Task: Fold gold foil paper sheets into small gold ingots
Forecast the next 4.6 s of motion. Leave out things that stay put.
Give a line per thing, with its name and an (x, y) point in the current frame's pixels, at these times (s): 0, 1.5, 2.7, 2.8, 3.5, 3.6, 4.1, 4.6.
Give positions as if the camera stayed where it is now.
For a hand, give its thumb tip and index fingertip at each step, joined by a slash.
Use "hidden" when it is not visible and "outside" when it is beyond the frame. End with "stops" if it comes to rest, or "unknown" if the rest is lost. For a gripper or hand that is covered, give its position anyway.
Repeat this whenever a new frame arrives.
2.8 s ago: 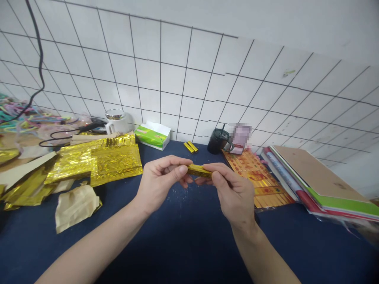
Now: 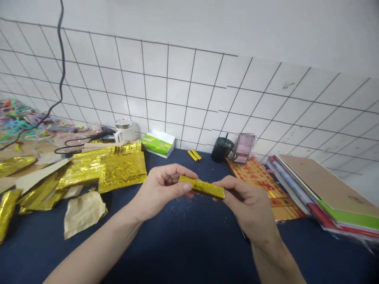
small folded gold foil ingot: (202, 187) (197, 185) (199, 192) (200, 190) (205, 178) (203, 178) (203, 179) (202, 184)
left hand: (194, 186)/(197, 177) (197, 189)/(199, 184) (205, 200)/(204, 194) (204, 197)/(203, 189) (192, 177)/(195, 172) (191, 176)/(193, 173) (189, 174)/(193, 170) (197, 181)/(198, 176)
right hand: (219, 189)/(213, 190) (207, 192)/(206, 176) (210, 187)/(206, 188) (213, 185)/(209, 185) (219, 178)/(218, 172) (218, 179)/(217, 174) (221, 182)/(214, 173) (220, 186)/(209, 180)

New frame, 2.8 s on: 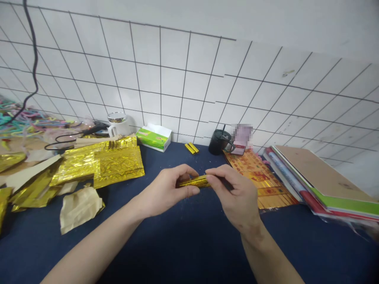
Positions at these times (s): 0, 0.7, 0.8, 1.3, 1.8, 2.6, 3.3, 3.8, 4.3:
small folded gold foil ingot: (195, 182) (199, 169) (197, 170) (197, 170) (196, 175) (194, 175) (195, 171) (192, 168) (193, 160)
left hand: (200, 188)/(200, 181) (187, 169)/(190, 164) (187, 168)/(189, 165) (184, 166)/(189, 162) (192, 173)/(193, 168) (193, 173)/(192, 170) (189, 164)/(190, 165) (187, 161)/(185, 163) (190, 180)/(192, 179)
right hand: (209, 176)/(205, 176) (215, 169)/(214, 163) (214, 170)/(213, 165) (217, 173)/(210, 164) (216, 177)/(205, 171) (203, 181)/(196, 170) (208, 171)/(201, 167) (202, 168)/(198, 167) (201, 162)/(200, 160)

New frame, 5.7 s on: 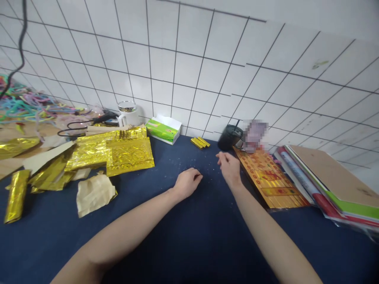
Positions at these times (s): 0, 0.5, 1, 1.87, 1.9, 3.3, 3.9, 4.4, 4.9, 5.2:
gold foil sheet with tan paper backing: (130, 155) (130, 155) (132, 155) (197, 190) (196, 195) (191, 199) (193, 196) stops
left hand: (201, 176)/(202, 178) (181, 163)/(181, 163) (137, 169)/(141, 166) (188, 167)/(186, 167) (191, 172)/(188, 172) (180, 212)/(182, 215) (181, 207)/(181, 211) (180, 204)/(182, 205) (178, 203)/(181, 198) (177, 203)/(182, 194)
right hand: (219, 153)/(215, 159) (202, 181)/(200, 186) (202, 181)/(201, 188) (217, 173)/(204, 171) (217, 173)/(206, 169) (211, 216)/(204, 218) (208, 207)/(205, 211) (209, 206)/(206, 208) (208, 207)/(204, 205) (208, 205)/(205, 205)

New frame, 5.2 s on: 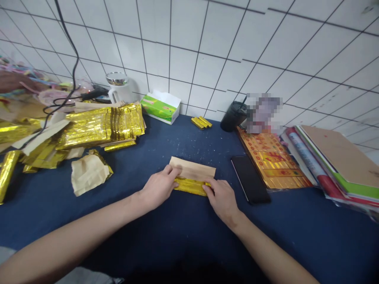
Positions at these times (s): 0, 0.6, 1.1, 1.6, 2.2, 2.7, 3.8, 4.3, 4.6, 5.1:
black smartphone: (250, 178) (250, 178) (250, 178) (250, 178) (249, 181) (256, 188) (307, 203) (335, 211) stops
left hand: (175, 182)/(180, 174) (176, 185)/(185, 182) (185, 221)/(191, 188) (185, 227)/(192, 190) (187, 225)/(192, 190) (192, 229)/(194, 188) (191, 229)/(194, 187) unknown
right hand: (207, 184)/(203, 184) (206, 182)/(207, 185) (195, 196)/(190, 186) (203, 194)/(199, 188) (247, 200)/(266, 188) (259, 205)/(274, 189) unknown

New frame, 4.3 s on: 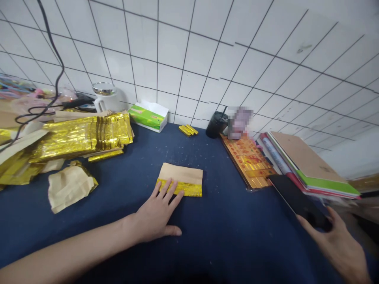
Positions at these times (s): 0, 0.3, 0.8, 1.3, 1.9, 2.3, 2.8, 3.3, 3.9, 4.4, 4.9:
gold foil sheet with tan paper backing: hidden hidden hidden (181, 179) (179, 178) (180, 178) (179, 178) (180, 177) (180, 177) (184, 190) (179, 196)
black smartphone: (299, 202) (299, 202) (300, 202) (299, 210) stops

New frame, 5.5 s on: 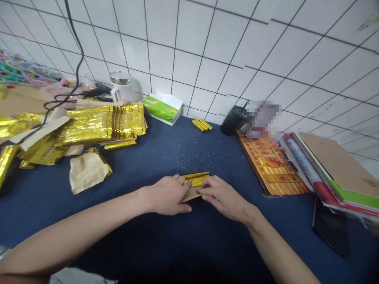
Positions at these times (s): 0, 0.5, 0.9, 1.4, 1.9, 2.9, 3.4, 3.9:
left hand: (191, 211)/(191, 185) (189, 193)/(189, 191) (189, 196)/(187, 193) (186, 195)/(189, 190) (183, 192)/(183, 197) (178, 200)/(186, 193) (183, 191)/(183, 192) (178, 192)/(179, 193)
right hand: (204, 196)/(200, 200) (202, 190)/(202, 196) (204, 191)/(202, 196) (203, 186)/(201, 190) (205, 188)/(205, 193) (208, 192)/(205, 195) (207, 187)/(207, 194) (207, 186)/(207, 189)

